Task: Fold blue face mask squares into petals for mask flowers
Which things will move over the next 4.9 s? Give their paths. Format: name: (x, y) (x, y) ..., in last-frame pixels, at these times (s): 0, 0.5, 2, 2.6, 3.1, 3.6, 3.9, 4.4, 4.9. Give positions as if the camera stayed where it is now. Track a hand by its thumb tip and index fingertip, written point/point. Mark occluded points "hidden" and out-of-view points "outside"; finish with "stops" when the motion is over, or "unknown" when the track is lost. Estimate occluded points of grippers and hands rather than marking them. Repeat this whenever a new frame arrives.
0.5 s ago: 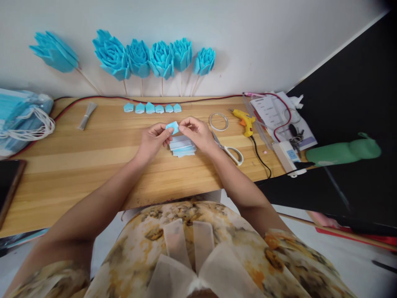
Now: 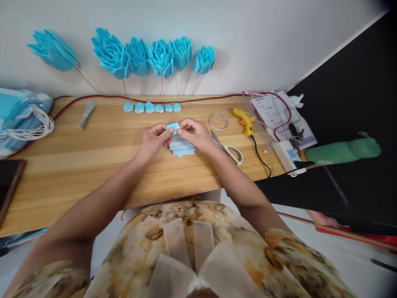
folded blue mask square: (174, 128) (174, 128) (175, 128) (174, 129) (174, 129) (174, 129) (174, 130) (181, 138) (179, 137)
small piece of white tape: hidden hidden hidden hidden hidden (212, 134) (213, 134) (205, 133) (183, 134)
left hand: (176, 128)/(173, 134) (176, 128)/(172, 133) (178, 131)/(173, 135) (174, 130)/(170, 134) (173, 130)/(170, 134) (171, 131)/(170, 134) (171, 131)/(170, 134) (182, 139)/(176, 142) (184, 138)/(175, 142)
right hand: (177, 131)/(181, 132) (181, 123)/(177, 124) (179, 127)/(183, 132) (227, 110)/(221, 115) (214, 136)/(211, 137) (214, 134)/(212, 136) (216, 132)/(215, 136) (205, 134)/(200, 134) (189, 139)/(181, 137)

